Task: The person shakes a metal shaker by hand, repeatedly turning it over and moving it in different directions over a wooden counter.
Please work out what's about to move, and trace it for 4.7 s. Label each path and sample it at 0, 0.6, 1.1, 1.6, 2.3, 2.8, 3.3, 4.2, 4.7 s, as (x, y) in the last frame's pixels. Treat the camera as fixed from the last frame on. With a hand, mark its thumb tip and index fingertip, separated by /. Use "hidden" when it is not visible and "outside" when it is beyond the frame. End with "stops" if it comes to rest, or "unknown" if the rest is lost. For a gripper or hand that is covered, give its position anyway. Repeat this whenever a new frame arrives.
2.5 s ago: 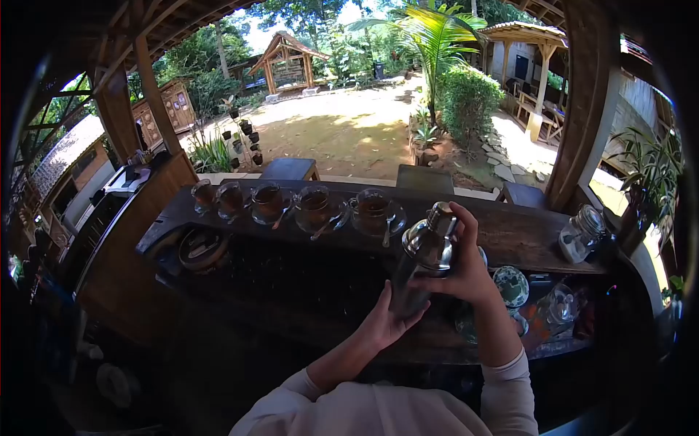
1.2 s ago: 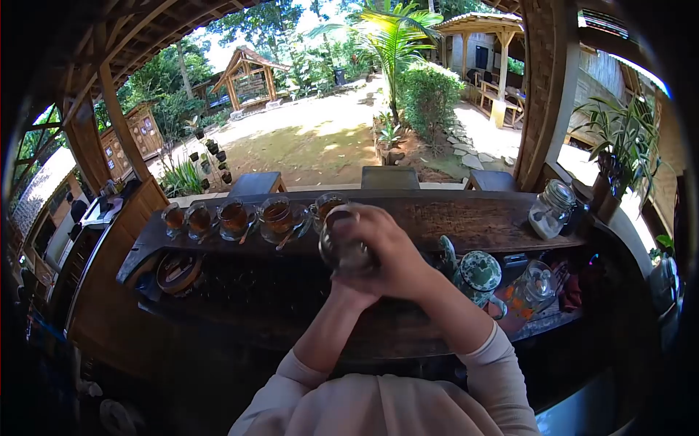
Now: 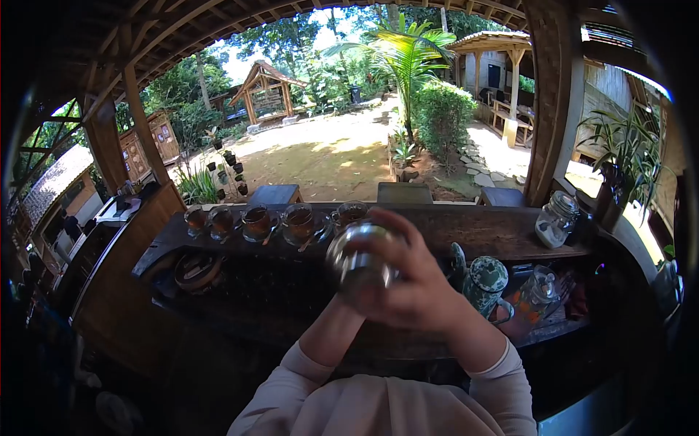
stainless steel cocktail shaker: (364, 262) (298, 256) (197, 301) (151, 304) (133, 271) (121, 283) (111, 322) (120, 341) (111, 329)
left hand: (355, 242)/(384, 236) (279, 270)/(296, 261) (192, 280)/(205, 265) (149, 278)/(159, 263) (136, 279)/(146, 265) (127, 289)/(137, 277) (104, 309)/(116, 283) (108, 322)/(111, 291) (100, 313)/(103, 285)
right hand: (363, 304)/(351, 283) (285, 286)/(286, 229) (193, 331)/(155, 299) (137, 335)/(112, 313) (128, 293)/(114, 254) (108, 306)/(96, 286) (102, 342)/(82, 325) (140, 380)/(116, 375) (128, 361)/(105, 366)

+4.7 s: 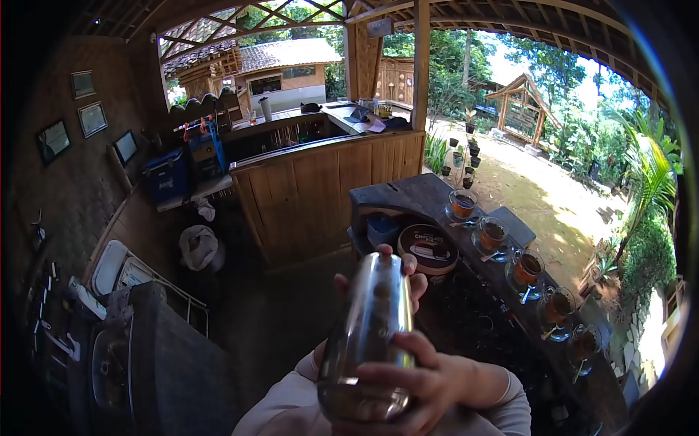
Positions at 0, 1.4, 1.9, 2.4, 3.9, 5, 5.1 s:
stainless steel cocktail shaker: (369, 340) (387, 297) (384, 258) (369, 268) (421, 329) (485, 366) (481, 386)
left hand: (336, 266)/(388, 250) (360, 255)/(384, 238) (349, 248)/(383, 245) (350, 251)/(379, 242) (404, 260)/(460, 260) (472, 286)/(517, 296) (462, 295)/(523, 290)
right hand: (369, 405)/(344, 428) (379, 331)/(376, 310) (366, 315)/(371, 289) (350, 311)/(351, 278) (423, 380)/(418, 378) (484, 433)/(486, 430) outside

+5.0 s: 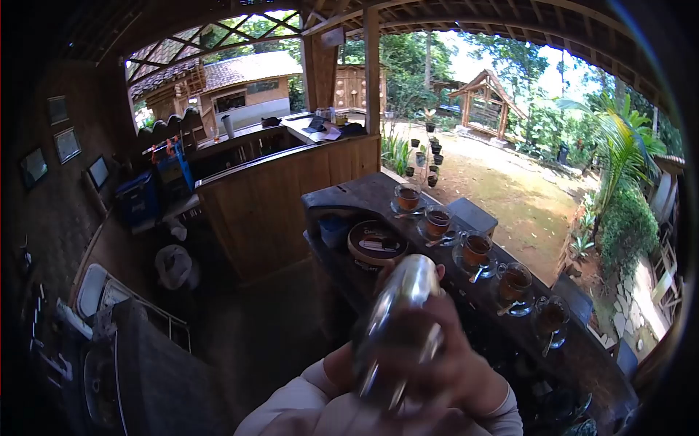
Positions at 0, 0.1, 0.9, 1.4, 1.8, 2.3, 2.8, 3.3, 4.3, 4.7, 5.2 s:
stainless steel cocktail shaker: (398, 330) (387, 347) (575, 339) (573, 433) hidden hidden hidden hidden hidden hidden hidden
left hand: (389, 261)/(437, 266) (368, 266)/(432, 256) (562, 281)/(581, 304) (628, 330)/(635, 372) unknown
right hand: (398, 395)/(386, 387) (390, 416)/(374, 406) (531, 357)/(588, 356) (537, 433)/outside unknown

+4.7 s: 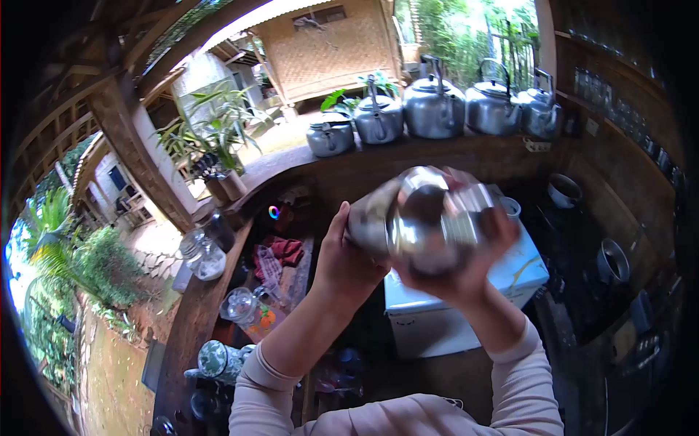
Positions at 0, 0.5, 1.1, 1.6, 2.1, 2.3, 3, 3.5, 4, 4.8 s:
stainless steel cocktail shaker: (421, 221) (341, 418) hidden hidden hidden hidden hidden hidden hidden hidden
left hand: (346, 209)/(380, 204) (222, 383)/(262, 349) unknown
right hand: (394, 263)/(470, 188) outside/(378, 416) unknown

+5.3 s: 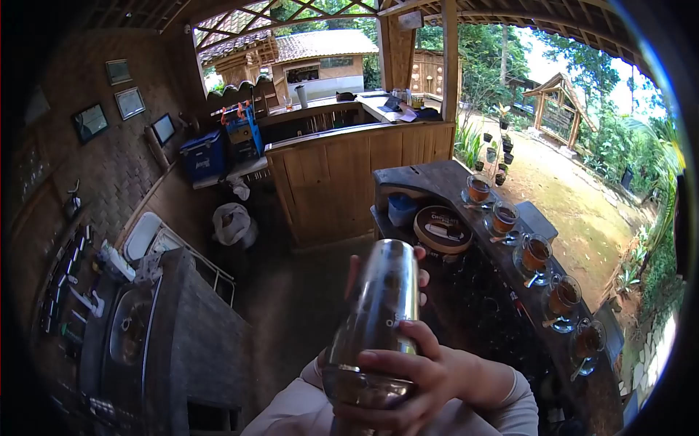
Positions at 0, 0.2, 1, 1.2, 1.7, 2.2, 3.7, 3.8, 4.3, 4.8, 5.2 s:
stainless steel cocktail shaker: (378, 332) (384, 224) (332, 184) (325, 218) (401, 201) (486, 217) (527, 241) (534, 238) (566, 215) (553, 200) (551, 216)
left hand: (359, 253)/(425, 251) (347, 218)/(405, 216) (328, 181)/(353, 157) (326, 186)/(350, 161) (408, 174)/(441, 158) (491, 182)/(518, 191) (508, 208)/(537, 225) (525, 207)/(551, 223) (563, 208)/(580, 213) unknown
right hand: (378, 401)/(354, 413) (376, 261)/(375, 232) (309, 248)/(261, 221) (306, 283)/(265, 281) (375, 269)/(322, 237) (476, 254)/(468, 231) (489, 256)/(497, 219) (518, 241)/(516, 219) (547, 231)/(554, 197) (540, 234)/(541, 203) (525, 246)/(527, 219)

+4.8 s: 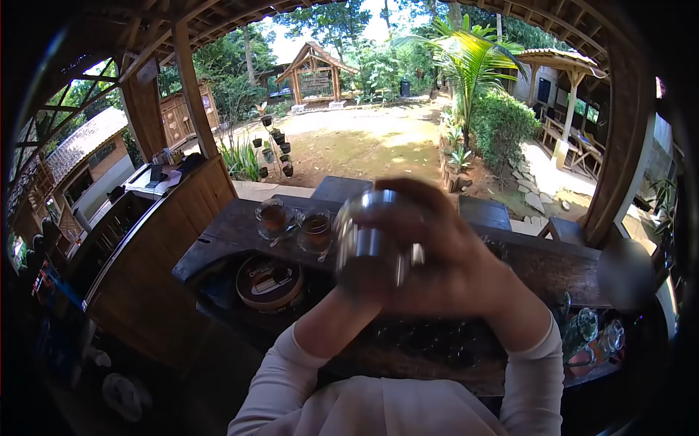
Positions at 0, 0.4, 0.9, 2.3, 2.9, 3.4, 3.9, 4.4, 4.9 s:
stainless steel cocktail shaker: (377, 242) (389, 274) (386, 294) (359, 281) (329, 361) (309, 374) (219, 358) (234, 348) (251, 352)
right hand: (385, 290)/(364, 275) (375, 319)/(365, 338) (348, 374)/(353, 375) (369, 337)/(369, 310) (362, 418)/(349, 400) (333, 416)/(317, 410) (234, 386)/(191, 360) (253, 384)/(222, 379) (272, 388)/(239, 386)

